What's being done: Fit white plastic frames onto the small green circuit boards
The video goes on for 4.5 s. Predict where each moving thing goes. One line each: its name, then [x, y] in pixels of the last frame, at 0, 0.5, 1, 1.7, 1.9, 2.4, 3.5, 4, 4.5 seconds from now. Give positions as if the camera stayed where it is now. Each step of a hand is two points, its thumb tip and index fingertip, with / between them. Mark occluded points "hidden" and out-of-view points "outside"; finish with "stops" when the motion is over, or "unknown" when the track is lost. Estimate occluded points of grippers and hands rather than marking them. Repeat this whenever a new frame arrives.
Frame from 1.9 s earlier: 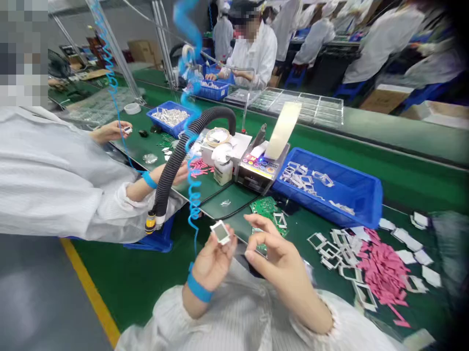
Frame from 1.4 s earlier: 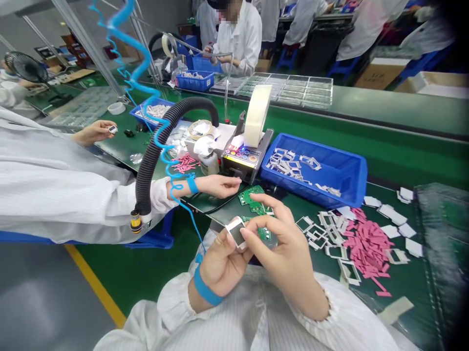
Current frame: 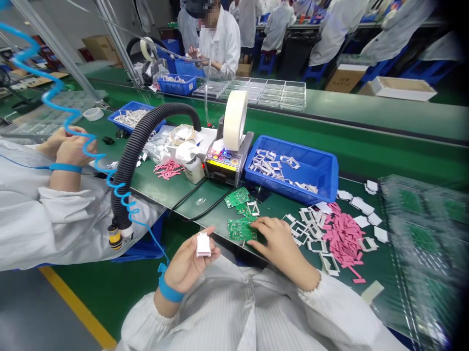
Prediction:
white-framed display module: [204, 245] [222, 255] hidden hidden hidden hidden hidden hidden hidden
small green circuit board: [244, 231] [250, 241] [230, 270] [284, 210] [380, 104] hidden hidden hidden hidden
left hand: [198, 235]/[212, 229] [216, 241]/[231, 246] [219, 249]/[243, 264] [267, 225]/[264, 208] [236, 215]/[239, 212] [207, 218]/[208, 216] [221, 171]/[219, 171] [218, 171]/[218, 169] [208, 174]/[209, 177]
right hand: [250, 236]/[249, 227] [260, 244]/[252, 230] [250, 258]/[228, 247] [278, 222]/[275, 219] [334, 151]/[339, 152] unknown

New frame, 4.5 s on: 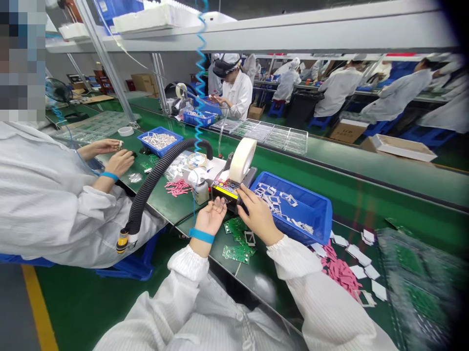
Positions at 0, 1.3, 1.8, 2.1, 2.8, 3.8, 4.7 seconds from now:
left hand: [213, 198]/[214, 200] [211, 225]/[208, 225] [201, 220]/[204, 221] [207, 220]/[210, 213] [226, 197]/[223, 198] [198, 218]/[198, 219] [230, 199]/[226, 202]
right hand: [240, 204]/[236, 189] [237, 205]/[234, 190] [249, 208]/[245, 201] [240, 203]/[237, 191] [241, 205]/[237, 188] [232, 202]/[233, 188] [239, 208]/[237, 186]

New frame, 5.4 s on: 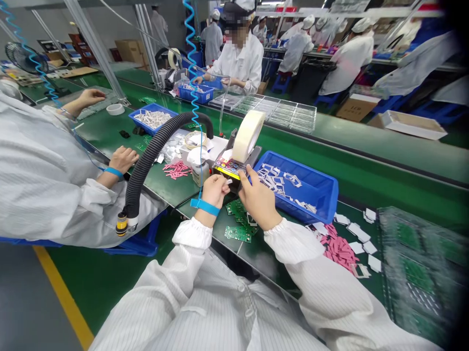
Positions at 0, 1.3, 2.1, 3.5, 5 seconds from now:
white plastic frame: hidden hidden hidden [243, 235] [129, 235]
left hand: [227, 170]/[226, 179] [206, 209]/[207, 202] [202, 202]/[199, 202] [246, 228]/[247, 221] [134, 232]/[131, 230]
right hand: [245, 189]/[239, 172] [238, 191]/[239, 171] [243, 190]/[240, 173] [249, 238]/[244, 240] [121, 233]/[126, 243]

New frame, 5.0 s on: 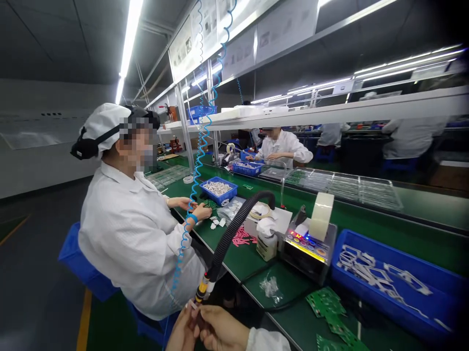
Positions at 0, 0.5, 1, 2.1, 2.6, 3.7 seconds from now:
white plastic frame: [194, 307] [240, 333] outside outside outside outside

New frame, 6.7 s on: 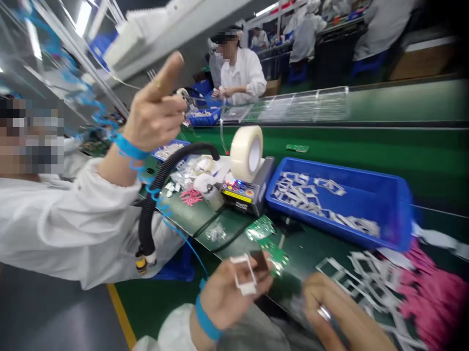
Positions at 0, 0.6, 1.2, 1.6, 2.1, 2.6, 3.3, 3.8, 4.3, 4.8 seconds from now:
white plastic frame: [244, 274] [248, 318] [245, 293] [261, 303] [259, 292] [263, 288] [264, 324] [254, 333] [237, 297] [252, 345]
dark glass display panel: [259, 261] [267, 295] [289, 297] [263, 303] [260, 290] [263, 287] [264, 321] [253, 330] [237, 295] [252, 340]
white backing plate: hidden hidden hidden hidden hidden [404, 266] [347, 348] [269, 302] [249, 281] [283, 332]
left hand: [236, 264]/[256, 266] [236, 296]/[265, 301] [234, 302]/[256, 275] [274, 327]/[256, 291] [269, 303]/[255, 281] [257, 280]/[270, 275] [251, 303]/[280, 317] [239, 330]/[271, 322] [233, 301]/[254, 282] [240, 333]/[278, 338]
right hand: [305, 301]/[305, 320] [268, 320]/[262, 274] [287, 309]/[288, 289] [267, 315]/[283, 312] [257, 298]/[276, 299] [406, 274]/[411, 283] [364, 350]/[361, 334] [272, 289]/[259, 280] [288, 291]/[287, 298] [299, 343]/[265, 301]

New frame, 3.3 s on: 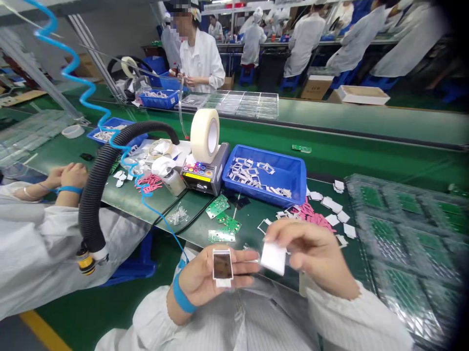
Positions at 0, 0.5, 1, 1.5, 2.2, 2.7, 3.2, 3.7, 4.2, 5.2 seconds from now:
white plastic frame: [223, 267] [216, 275] [201, 255] [214, 282] [227, 285] [233, 280] [233, 273] [228, 269] [219, 271] [206, 274]
dark glass display panel: [223, 265] [215, 273] [201, 254] [214, 279] hidden hidden hidden hidden hidden hidden
white backing plate: [273, 257] [227, 250] [211, 240] [236, 266] [230, 284] [233, 282] [233, 274] [228, 270] [219, 272] [205, 275]
pink rubber strip: hidden hidden hidden hidden hidden hidden hidden [306, 218] [219, 258] [214, 261]
left hand: [213, 255]/[234, 259] [204, 276]/[228, 264] [198, 258]/[214, 241] [205, 277]/[233, 272] [220, 261]/[244, 285] [223, 272]/[246, 271] [224, 264]/[244, 260] [218, 260]/[238, 254] [216, 266]/[233, 258] [197, 253]/[228, 253]
right hand: [282, 254]/[280, 247] [228, 241]/[219, 238] [240, 240]/[239, 247] [247, 268]/[224, 252] [239, 294]/[233, 291] [301, 216]/[295, 215] [303, 228]/[301, 230] [302, 216]/[300, 221] [227, 249]/[228, 261] [215, 281]/[199, 257]

